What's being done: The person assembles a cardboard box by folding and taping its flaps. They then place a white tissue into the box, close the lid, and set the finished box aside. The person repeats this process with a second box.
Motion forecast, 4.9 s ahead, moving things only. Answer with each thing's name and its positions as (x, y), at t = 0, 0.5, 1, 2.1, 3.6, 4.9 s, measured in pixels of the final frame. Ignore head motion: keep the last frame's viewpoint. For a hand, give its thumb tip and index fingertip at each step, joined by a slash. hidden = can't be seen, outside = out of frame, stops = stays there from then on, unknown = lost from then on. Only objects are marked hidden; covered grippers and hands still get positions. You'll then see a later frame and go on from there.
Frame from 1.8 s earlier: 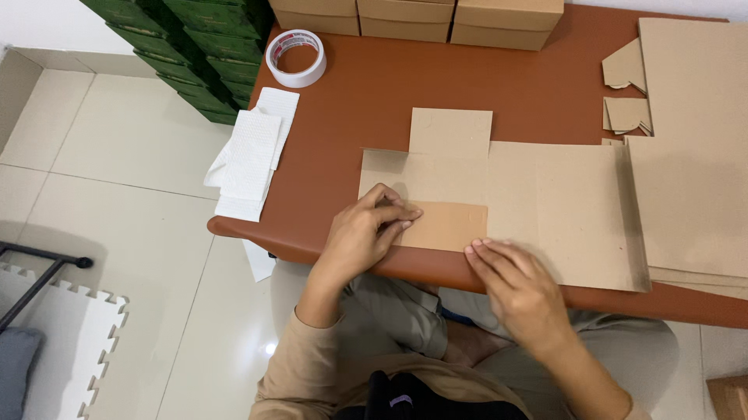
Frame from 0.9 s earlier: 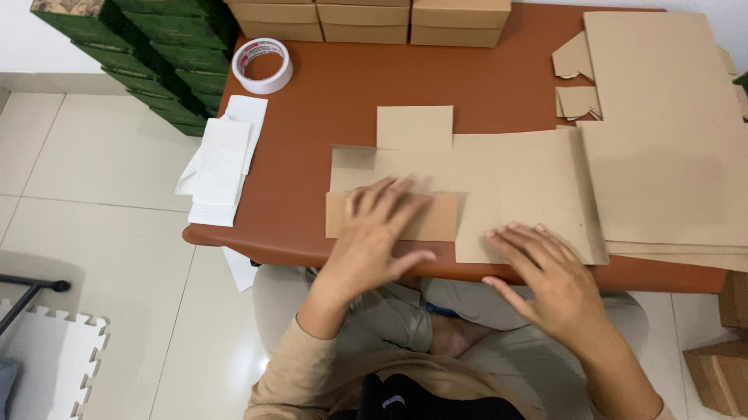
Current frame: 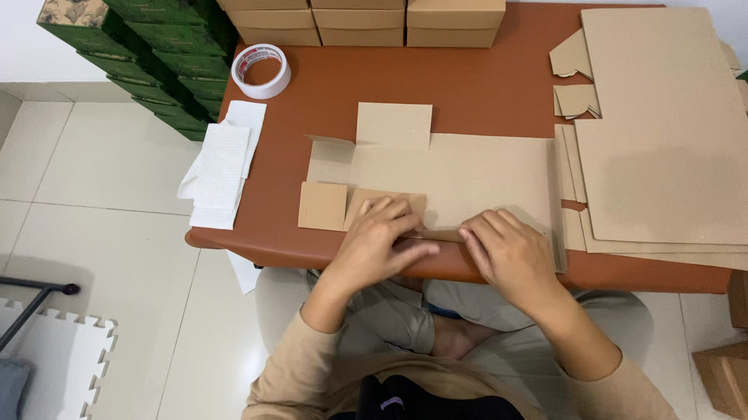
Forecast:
brown cardboard box blank: (437, 189) (436, 185) (435, 184) (431, 189) (424, 178) (424, 176)
left hand: (433, 253)/(423, 235) (429, 233)/(426, 230) (420, 230)/(423, 230) (466, 272)/(468, 248) (459, 225)/(473, 229) (473, 245)/(470, 236)
right hand: (463, 232)/(465, 233) (481, 260)/(464, 246) (451, 256)/(432, 243) (533, 278)/(526, 258) (461, 263)/(455, 241) (544, 266)/(542, 256)

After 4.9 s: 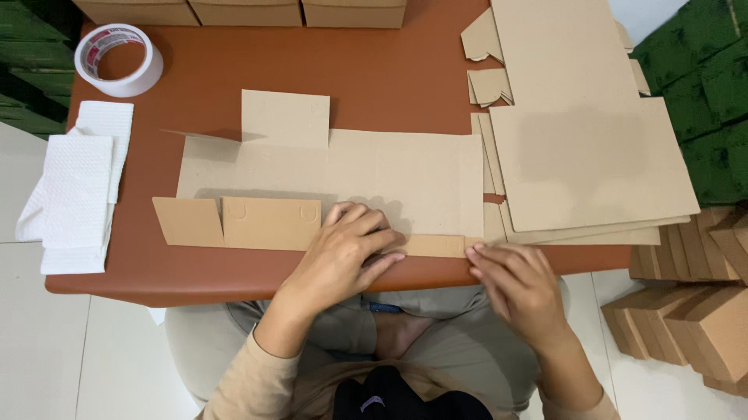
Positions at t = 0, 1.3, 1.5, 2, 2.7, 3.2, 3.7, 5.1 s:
brown cardboard box blank: (339, 184) (438, 231) (447, 193) (395, 195) (397, 195) (395, 188) (394, 188) (418, 185)
left hand: (398, 258)/(394, 249) (290, 230)/(322, 214) (216, 244)/(216, 219) (331, 301)/(314, 245) (273, 258)/(275, 247) (276, 244)/(273, 240) (267, 226)/(268, 221) (369, 231)/(370, 221)
right hand: (472, 268)/(469, 259) (487, 312)/(475, 286) (412, 286)/(415, 273) (362, 303)/(349, 275) (366, 261)/(362, 230) (339, 228)/(340, 226) (362, 242)/(352, 234) (403, 228)/(407, 220)

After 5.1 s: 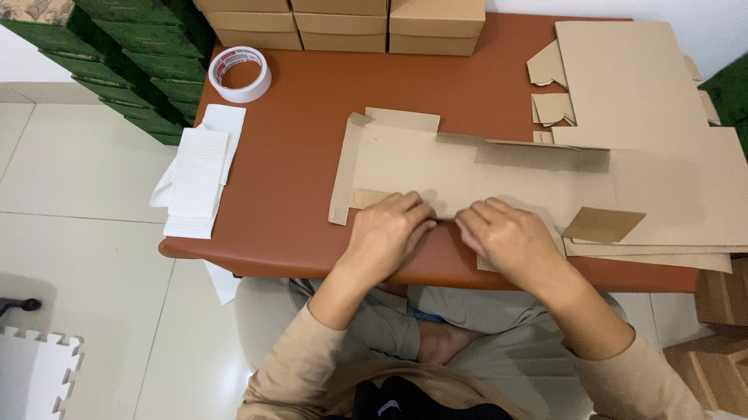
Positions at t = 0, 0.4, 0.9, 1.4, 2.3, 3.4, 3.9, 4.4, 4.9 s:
brown cardboard box blank: (479, 187) (481, 182) (477, 181) (475, 186) (462, 187) (474, 185) (464, 173) (415, 171) (411, 161)
left hand: (430, 224)/(431, 216) (429, 215)/(430, 207) (422, 211)/(424, 211) (416, 221)/(424, 218) (327, 210)/(327, 212) (322, 217)/(338, 194) (472, 245)/(474, 243) (454, 236)/(454, 233) (482, 223)/(473, 227)
right hand: (461, 225)/(465, 219) (469, 228)/(462, 225) (446, 230)/(435, 228) (497, 239)/(485, 229) (345, 217)/(346, 212) (441, 249)/(429, 213) (591, 234)/(600, 231) (503, 228)/(498, 224) (505, 229)/(482, 223)

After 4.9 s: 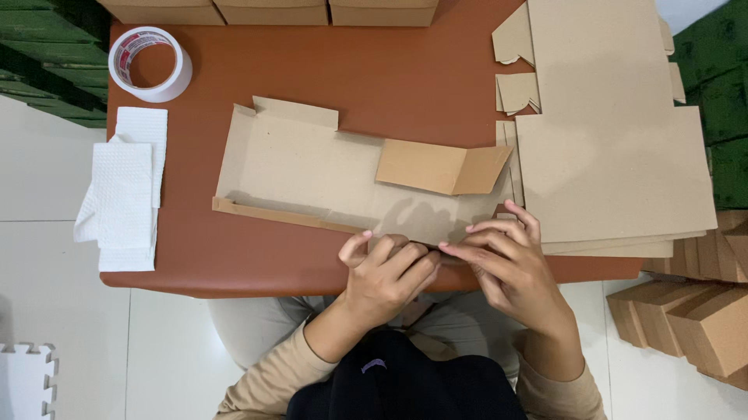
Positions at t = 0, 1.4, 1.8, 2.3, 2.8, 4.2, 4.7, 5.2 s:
brown cardboard box blank: (365, 184) (350, 201) (348, 200) (351, 201) (349, 188) (397, 177) (394, 179) (385, 183)
left hand: (441, 257)/(432, 260) (434, 285)/(435, 286) (433, 283)/(435, 286) (434, 285)/(442, 280) (428, 285)/(425, 292) (406, 308)/(391, 305) (391, 307)/(388, 307) (384, 276)/(375, 278)
right hand: (465, 252)/(442, 250) (459, 267)/(430, 265) (455, 269)/(441, 264) (444, 266)/(425, 257) (459, 241)/(448, 232) (454, 249)/(447, 245) (447, 256)/(453, 255) (414, 283)/(412, 285)

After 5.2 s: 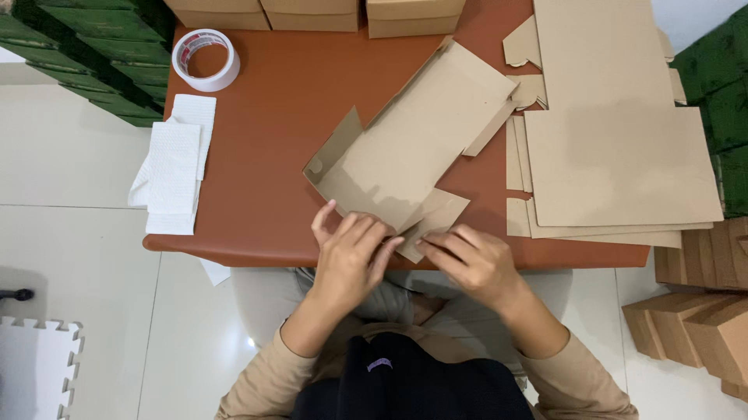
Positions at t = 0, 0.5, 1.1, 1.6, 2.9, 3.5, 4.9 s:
brown cardboard box blank: (403, 154) (407, 154) (408, 149) (411, 150) (412, 150) (425, 145) (374, 167)
left hand: (399, 239)/(391, 240) (392, 236)/(385, 246) (396, 239)/(386, 233) (392, 228)/(387, 235) (376, 227)/(373, 215) (387, 216)/(388, 217) (366, 227)/(373, 223)
right hand: (426, 245)/(424, 249) (400, 251)/(401, 258) (402, 245)/(400, 248) (400, 247)/(396, 248) (449, 193)/(448, 180) (441, 194)/(440, 186) (392, 208)/(393, 216)

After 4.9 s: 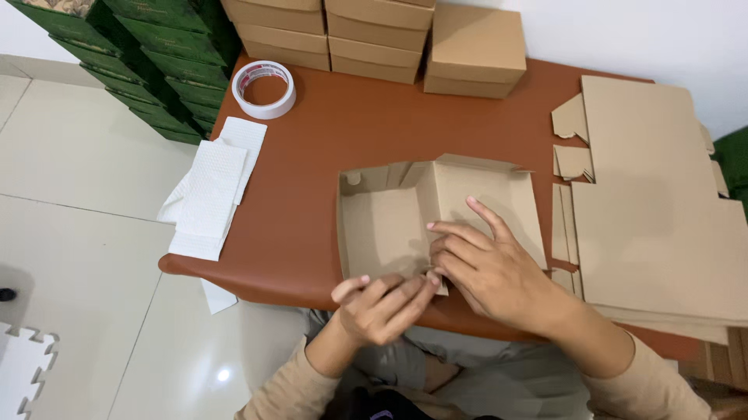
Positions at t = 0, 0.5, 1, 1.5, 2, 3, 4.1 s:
brown cardboard box blank: (435, 219) (426, 219) (430, 216) (438, 214) (437, 218) (451, 224) (425, 242)
left hand: (425, 284)/(431, 280) (421, 281)/(425, 283) (421, 279)/(419, 285) (422, 275)/(415, 287) (416, 282)/(414, 294) (412, 287)/(412, 281) (396, 304)/(397, 308)
right hand: (447, 265)/(445, 273) (436, 270)/(436, 272) (432, 269)/(432, 269) (431, 273)/(429, 281) (430, 284)/(432, 287) (417, 271)/(420, 283) (548, 234)/(533, 214)

